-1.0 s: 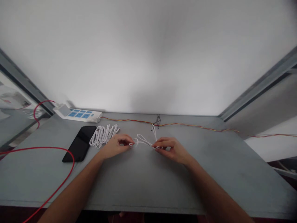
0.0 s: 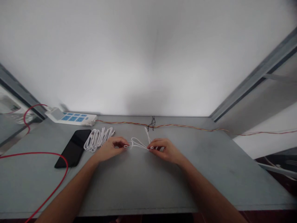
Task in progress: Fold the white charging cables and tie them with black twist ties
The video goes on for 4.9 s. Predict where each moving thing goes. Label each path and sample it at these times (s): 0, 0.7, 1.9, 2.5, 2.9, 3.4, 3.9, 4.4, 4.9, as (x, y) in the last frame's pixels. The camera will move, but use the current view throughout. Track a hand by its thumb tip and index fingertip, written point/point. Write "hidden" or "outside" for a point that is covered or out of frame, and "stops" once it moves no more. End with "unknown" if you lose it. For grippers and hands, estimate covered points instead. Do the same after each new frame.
white charging cable: (140, 142) (140, 145) (144, 145) (142, 141) (142, 135) (141, 134) (141, 135) (139, 133) (138, 134)
left hand: (127, 148)/(129, 147) (128, 148)/(125, 139) (133, 149)/(131, 149) (137, 143)/(134, 142) (129, 131)/(132, 136) (136, 134)/(129, 135) (139, 139)/(138, 134) (134, 134)/(128, 133) (134, 135)/(129, 134)
right hand: (150, 149)/(147, 151) (151, 144)/(157, 139) (151, 142)/(151, 139) (145, 146)/(152, 141) (146, 136)/(153, 133) (144, 134)/(150, 134) (140, 139)/(148, 137) (143, 137)/(152, 134) (146, 133)/(143, 130)

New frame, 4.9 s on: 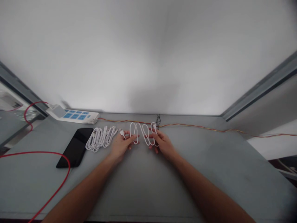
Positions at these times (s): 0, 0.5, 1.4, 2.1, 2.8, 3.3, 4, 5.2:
white charging cable: (142, 134) (142, 135) (139, 147) (141, 143) (148, 143) (149, 145) (147, 143) (145, 141)
left hand: (138, 135)/(133, 134) (141, 138)/(138, 132) (144, 139)/(144, 138) (144, 150)/(148, 143) (146, 148)/(149, 140) (149, 152)/(152, 150) (147, 148)/(148, 152) (145, 146)/(145, 151)
right hand: (151, 133)/(148, 130) (150, 132)/(145, 133) (145, 141)/(143, 152) (142, 144)/(140, 139) (149, 136)/(147, 142) (146, 140)/(146, 144) (159, 129)/(160, 130) (165, 130)/(165, 133)

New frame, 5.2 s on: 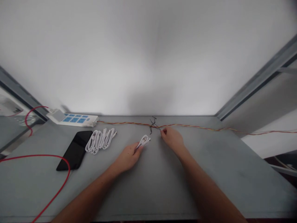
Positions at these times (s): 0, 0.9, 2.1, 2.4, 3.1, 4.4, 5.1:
white charging cable: (143, 142) (144, 143) (140, 140) (139, 138) (142, 142) (141, 144) (172, 138)
white charging cable: (110, 139) (110, 139) (110, 139) (110, 139) (110, 139) (110, 139) (121, 135)
black twist tie: (157, 127) (156, 128) (135, 139) (134, 140) hidden (143, 146) (173, 138)
left hand: (143, 146)/(143, 152) (144, 148)/(145, 152) (140, 142)/(144, 145) (140, 140)/(142, 144) (140, 151)/(141, 138) (146, 147)/(142, 156) (123, 141)/(126, 134)
right hand: (162, 131)/(162, 134) (160, 130)/(161, 132) (144, 142)/(143, 145) (141, 143)/(141, 149) (141, 150)/(143, 157) (146, 146)/(148, 153) (171, 126)/(174, 128)

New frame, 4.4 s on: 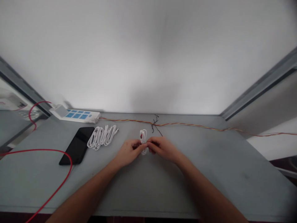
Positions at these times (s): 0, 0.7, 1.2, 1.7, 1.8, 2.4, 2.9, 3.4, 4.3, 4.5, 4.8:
white charging cable: (144, 142) (175, 136) (176, 133) stops
white charging cable: (111, 135) (123, 132) (142, 146) (141, 142) (143, 143) (144, 139) (144, 138) (146, 135) stops
black twist tie: (145, 144) (176, 136) (179, 134) stops
left hand: (147, 145)/(143, 153) (124, 138)/(127, 131) (140, 143)/(140, 141) (130, 141)/(130, 142) (129, 139)/(128, 139) (131, 131)/(131, 129) (135, 136)/(136, 133) (136, 139)/(135, 138) stops
right hand: (147, 144)/(149, 151) (174, 125)/(177, 126) (148, 147)/(148, 143) (150, 139)/(152, 140) (153, 134)/(153, 137) (155, 136)/(153, 134) (155, 139)/(153, 137) (155, 143)/(153, 141) (155, 144)/(152, 141) stops

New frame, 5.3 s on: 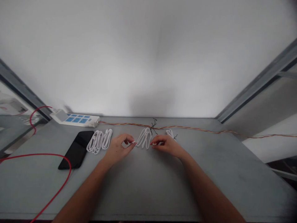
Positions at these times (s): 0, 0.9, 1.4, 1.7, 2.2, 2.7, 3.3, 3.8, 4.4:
left hand: (135, 142)/(132, 143) (135, 142)/(133, 143) (135, 142)/(133, 142) (135, 142)/(133, 142) (135, 143)/(133, 143) (133, 140)/(133, 139) (137, 147)/(134, 147) (138, 141)/(128, 141) (144, 144)/(140, 134)
right hand: (152, 147)/(150, 146) (153, 147)/(151, 146) (153, 147)/(151, 146) (153, 147)/(151, 146) (152, 147)/(150, 146) (151, 144)/(149, 144) (148, 149)/(152, 142) (147, 144)/(152, 138) (143, 144)/(150, 138)

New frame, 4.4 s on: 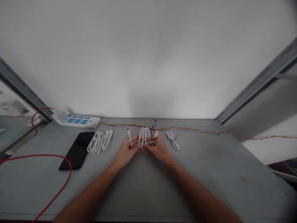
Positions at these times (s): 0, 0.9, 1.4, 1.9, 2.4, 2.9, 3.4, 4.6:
left hand: (144, 145)/(140, 136) (142, 144)/(137, 143) (140, 143)/(137, 136) (141, 144)/(139, 141) (143, 145)/(139, 142) (142, 145)/(138, 142) (142, 144)/(137, 142) (138, 139)/(136, 136)
right hand: (143, 145)/(150, 139) (145, 140)/(155, 138) (146, 139)/(156, 138) (145, 141)/(153, 138) (143, 143)/(153, 139) (144, 144)/(152, 140) (143, 142)/(154, 139) (146, 140)/(156, 138)

